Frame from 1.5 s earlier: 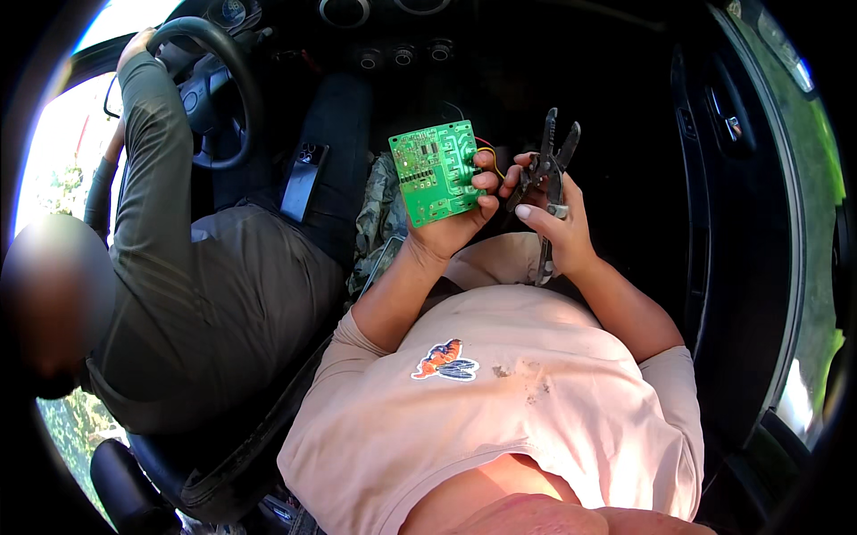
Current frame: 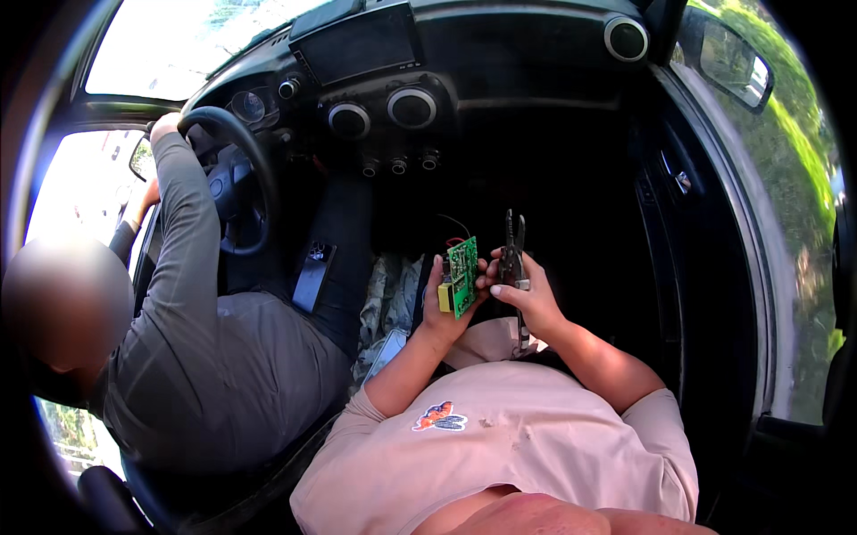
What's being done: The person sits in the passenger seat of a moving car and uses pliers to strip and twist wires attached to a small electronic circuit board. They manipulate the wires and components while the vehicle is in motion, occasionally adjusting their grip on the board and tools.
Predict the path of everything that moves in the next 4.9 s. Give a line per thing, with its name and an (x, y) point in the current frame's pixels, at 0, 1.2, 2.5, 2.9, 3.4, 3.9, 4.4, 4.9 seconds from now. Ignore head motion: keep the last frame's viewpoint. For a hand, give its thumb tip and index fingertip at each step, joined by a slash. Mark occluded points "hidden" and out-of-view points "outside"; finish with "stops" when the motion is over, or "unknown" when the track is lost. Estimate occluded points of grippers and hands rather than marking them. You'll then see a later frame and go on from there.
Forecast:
small circuit board with wires: (461, 277) (486, 272) (466, 274) (467, 270) (484, 268) (480, 272) (464, 289) (449, 305)
black wire-stripping pliers: (516, 270) (517, 272) (557, 249) (555, 265) (551, 285) stops
left hand: (434, 256)/(477, 261) (475, 265)/(469, 246) (450, 265)/(453, 250) (451, 263)/(446, 245) (468, 255)/(468, 237) (468, 252)/(465, 241) (466, 271)/(466, 262) (441, 279)/(442, 274)
right hand: (493, 290)/(492, 257) (502, 273)/(488, 262) (560, 273)/(570, 240) (541, 270)/(551, 241) (481, 226)/(479, 214) (478, 236)/(472, 228) (465, 260)/(461, 253) (449, 273)/(448, 273)

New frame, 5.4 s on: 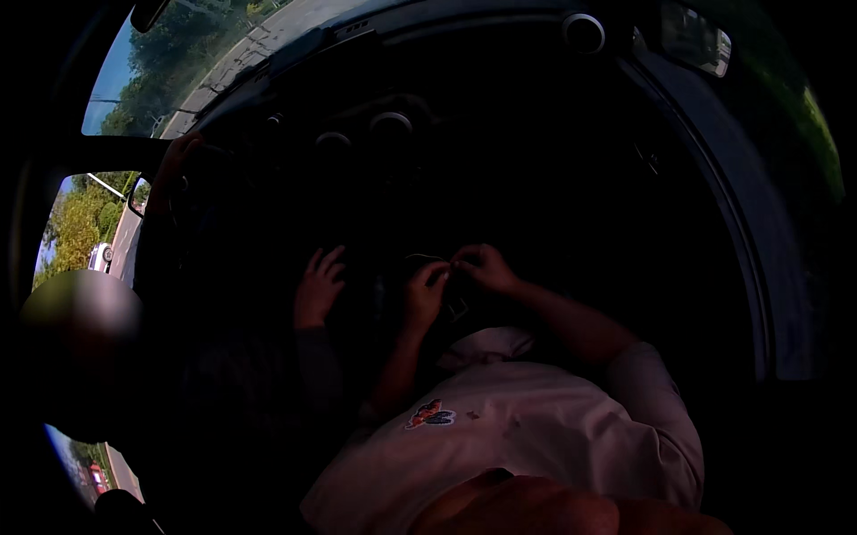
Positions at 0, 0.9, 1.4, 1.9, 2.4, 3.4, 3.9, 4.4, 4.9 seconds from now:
small circuit board with wires: (457, 297) (465, 284) (455, 286) (455, 283) (456, 285) (439, 248) (424, 271) (426, 279) (412, 286)
left hand: (447, 274)/(446, 265) (453, 266)/(451, 261) (439, 259)/(437, 255) (435, 260)/(435, 256) (439, 263)/(438, 254) (434, 235)/(437, 238) (415, 248)/(414, 240) (414, 263)/(413, 259) (404, 265)/(405, 266)
right hand: (457, 265)/(453, 263) (454, 252)/(451, 252) (449, 258)/(444, 259) (448, 256)/(442, 257) (449, 258)/(443, 258) (450, 241)/(441, 234) (423, 247)/(420, 247) (421, 262)/(421, 262) (413, 268)/(411, 264)

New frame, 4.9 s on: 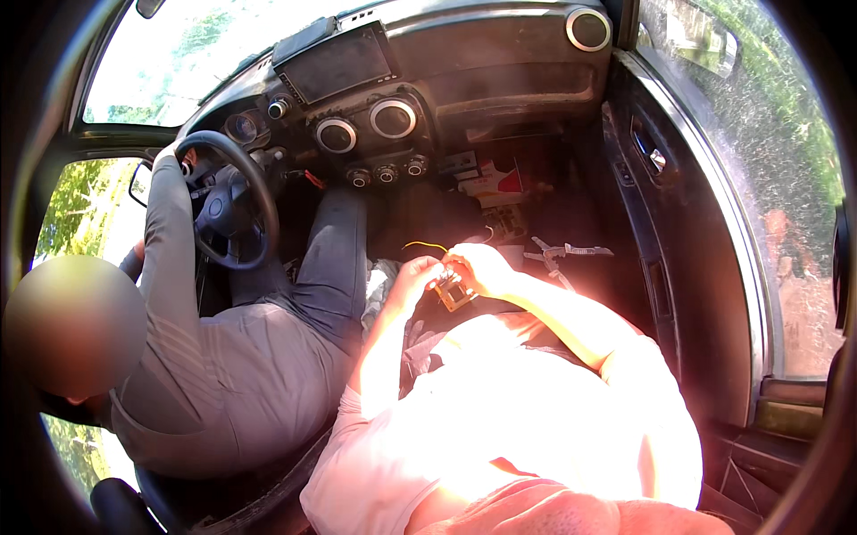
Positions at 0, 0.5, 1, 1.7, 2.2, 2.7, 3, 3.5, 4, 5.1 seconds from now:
small circuit board with wires: (454, 288) (462, 289) (463, 285) (457, 292) (464, 286) (463, 289) (457, 292) (465, 288) (463, 304) (465, 305)
left hand: (441, 265)/(442, 266) (451, 269)/(450, 259) (453, 269)/(455, 261) (447, 277)/(446, 278) (444, 263)/(442, 249) (448, 264)/(445, 262) (447, 269)/(449, 277) (451, 262)/(453, 253) (455, 277)/(455, 272) (454, 282)/(451, 272)
right hand: (453, 266)/(450, 261) (454, 265)/(452, 265) (457, 263)/(455, 269) (459, 278)/(455, 272) (455, 258)/(454, 264) (454, 264)/(452, 266) (461, 275)/(454, 269) (458, 258)/(455, 263) (464, 274)/(461, 280) (459, 276)/(456, 281)

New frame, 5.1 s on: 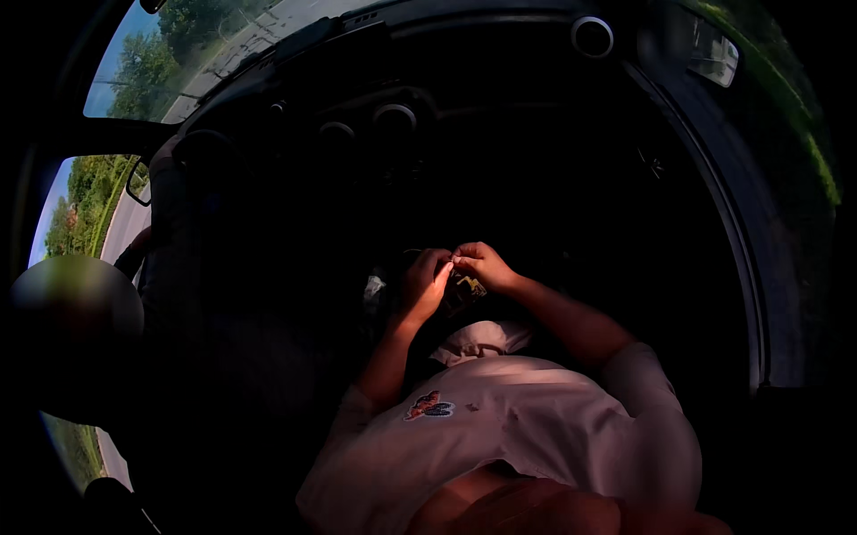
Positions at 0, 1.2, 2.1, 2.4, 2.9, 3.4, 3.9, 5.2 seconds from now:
small circuit board with wires: (463, 288) (444, 308) (433, 324) (433, 329) (431, 311) (434, 306) (433, 312) (413, 237)
left hand: (451, 266)/(448, 256) (434, 280)/(431, 279) (424, 307)/(427, 301) (421, 308)/(418, 305) (418, 281)/(419, 294) (421, 280)/(418, 277) (423, 279)/(420, 293) (401, 207)/(399, 210)
right hand: (455, 260)/(452, 267) (439, 280)/(438, 284) (434, 306)/(431, 305) (426, 306)/(429, 308) (426, 286)/(426, 286) (426, 279)/(426, 280) (427, 285)/(428, 284) (406, 211)/(407, 214)

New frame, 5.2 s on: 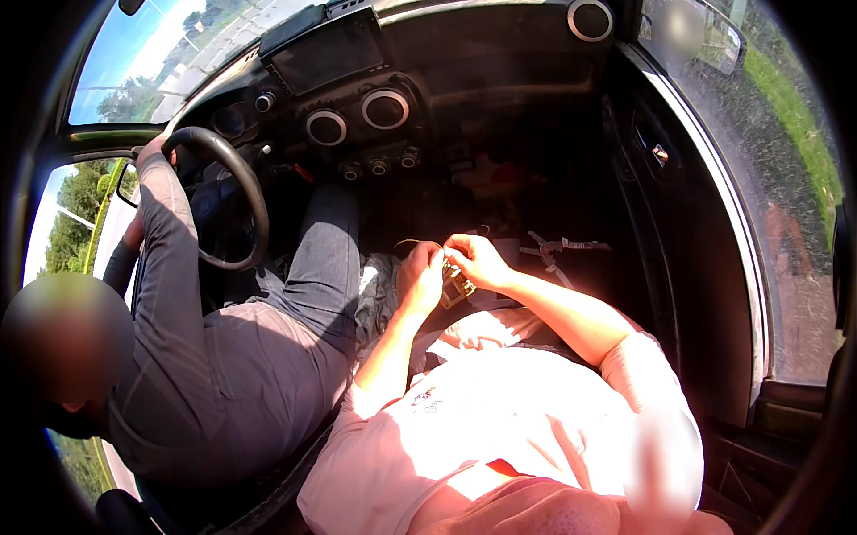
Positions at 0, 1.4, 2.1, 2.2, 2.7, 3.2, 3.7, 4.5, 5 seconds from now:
left hand: (440, 250)/(435, 251) (435, 251)/(437, 257) (436, 255)/(434, 250) (434, 255)/(433, 251) (416, 248)/(416, 240) (415, 257)/(417, 249) (439, 271)/(438, 260) (420, 241)/(426, 237) (439, 241)/(438, 239)
right hand: (445, 253)/(444, 255) (442, 254)/(441, 254) (444, 253)/(443, 257) (442, 253)/(441, 256) (453, 229)/(451, 238) (454, 226)/(454, 240) (470, 215)/(468, 228) (462, 229)/(461, 224) (447, 240)/(445, 238)

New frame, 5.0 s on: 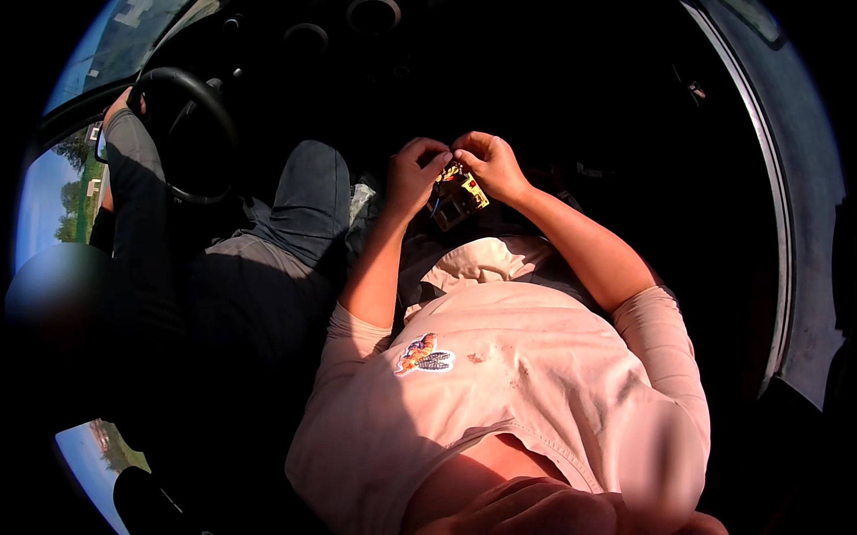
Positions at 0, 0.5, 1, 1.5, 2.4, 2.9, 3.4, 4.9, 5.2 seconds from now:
left hand: (445, 155)/(444, 153) (430, 156)/(429, 153) (440, 165)/(441, 156) (439, 173)/(439, 168) (442, 182)/(441, 178) (436, 192)/(434, 197) (446, 179)/(444, 169) stops
right hand: (454, 155)/(453, 153) (453, 162)/(453, 162) (453, 161)/(451, 164) (449, 173)/(450, 172) (449, 181)/(449, 183) (449, 195)/(443, 187) (447, 175)/(447, 175) stops

